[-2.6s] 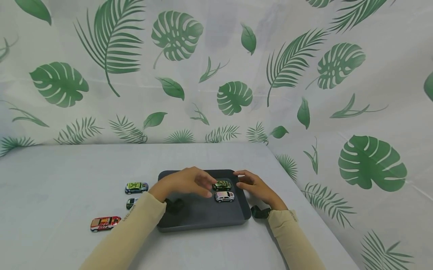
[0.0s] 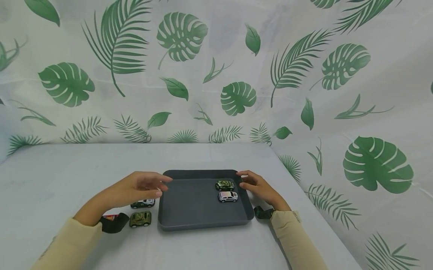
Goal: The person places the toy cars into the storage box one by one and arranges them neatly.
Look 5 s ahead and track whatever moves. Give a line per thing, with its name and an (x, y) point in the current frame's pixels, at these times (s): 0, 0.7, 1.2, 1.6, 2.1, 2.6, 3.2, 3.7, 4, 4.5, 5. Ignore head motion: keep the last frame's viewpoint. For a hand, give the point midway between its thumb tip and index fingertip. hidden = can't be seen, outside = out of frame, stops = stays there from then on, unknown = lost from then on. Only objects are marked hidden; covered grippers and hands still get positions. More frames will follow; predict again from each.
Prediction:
left hand: (174, 187) (159, 191) (147, 193) (137, 194) (132, 196) (130, 199) (127, 209) (126, 215) (124, 218) stops

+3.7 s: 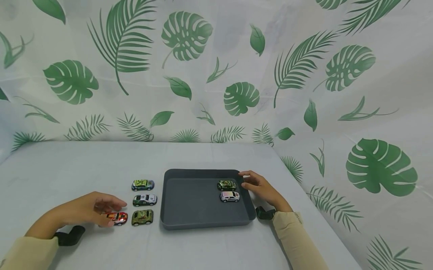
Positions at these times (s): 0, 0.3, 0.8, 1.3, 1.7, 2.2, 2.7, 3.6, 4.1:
red and orange toy car: (115, 218) (115, 218) (115, 218) (115, 217) (115, 213) (119, 206) (125, 205) (140, 203) (147, 203)
left hand: (128, 213) (127, 216) (125, 219) (125, 218) (126, 215) (132, 207) (140, 205) (153, 202) (160, 203)

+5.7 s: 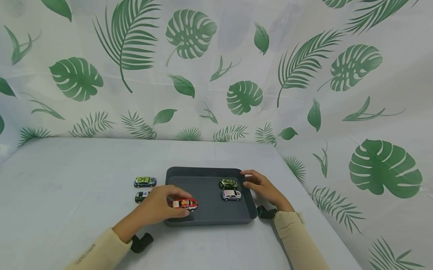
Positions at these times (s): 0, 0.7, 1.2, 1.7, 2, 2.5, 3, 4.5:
red and orange toy car: (185, 204) (199, 205) (207, 204) (216, 204) (222, 204) (230, 204) (235, 204) (235, 209)
left hand: (198, 205) (212, 206) (221, 205) (229, 204) (235, 204) (241, 204) (246, 204) (244, 205)

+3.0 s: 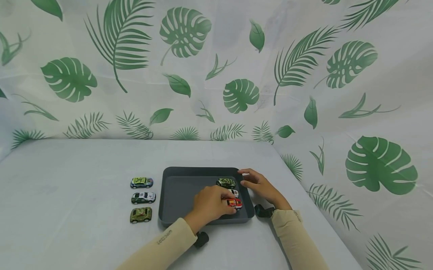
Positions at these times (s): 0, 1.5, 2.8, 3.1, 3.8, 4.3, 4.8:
left hand: (243, 203) (242, 204) (222, 199) (212, 196) (194, 186) (177, 171) (163, 163)

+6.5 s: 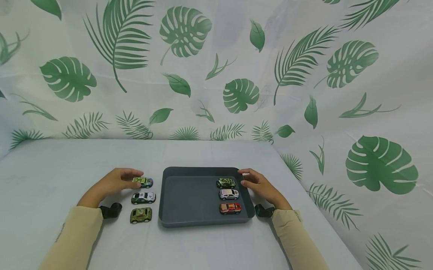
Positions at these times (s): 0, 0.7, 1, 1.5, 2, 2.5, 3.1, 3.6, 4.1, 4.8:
lime green and silver toy car: (142, 182) (141, 182) (141, 182) (141, 181) (141, 175) (144, 172) (150, 171) (157, 172) (164, 173) (175, 170)
left hand: (151, 179) (151, 183) (151, 182) (151, 181) (151, 175) (154, 171) (160, 170) (166, 172) (172, 172) (184, 170)

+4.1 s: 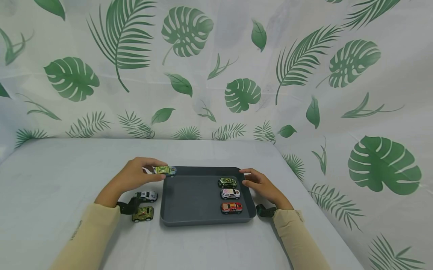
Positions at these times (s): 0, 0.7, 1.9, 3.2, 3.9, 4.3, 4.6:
lime green and silver toy car: (165, 171) (176, 169) (190, 169) (202, 174) (204, 179) stops
left hand: (174, 171) (185, 169) (200, 169) (212, 173) (213, 177) stops

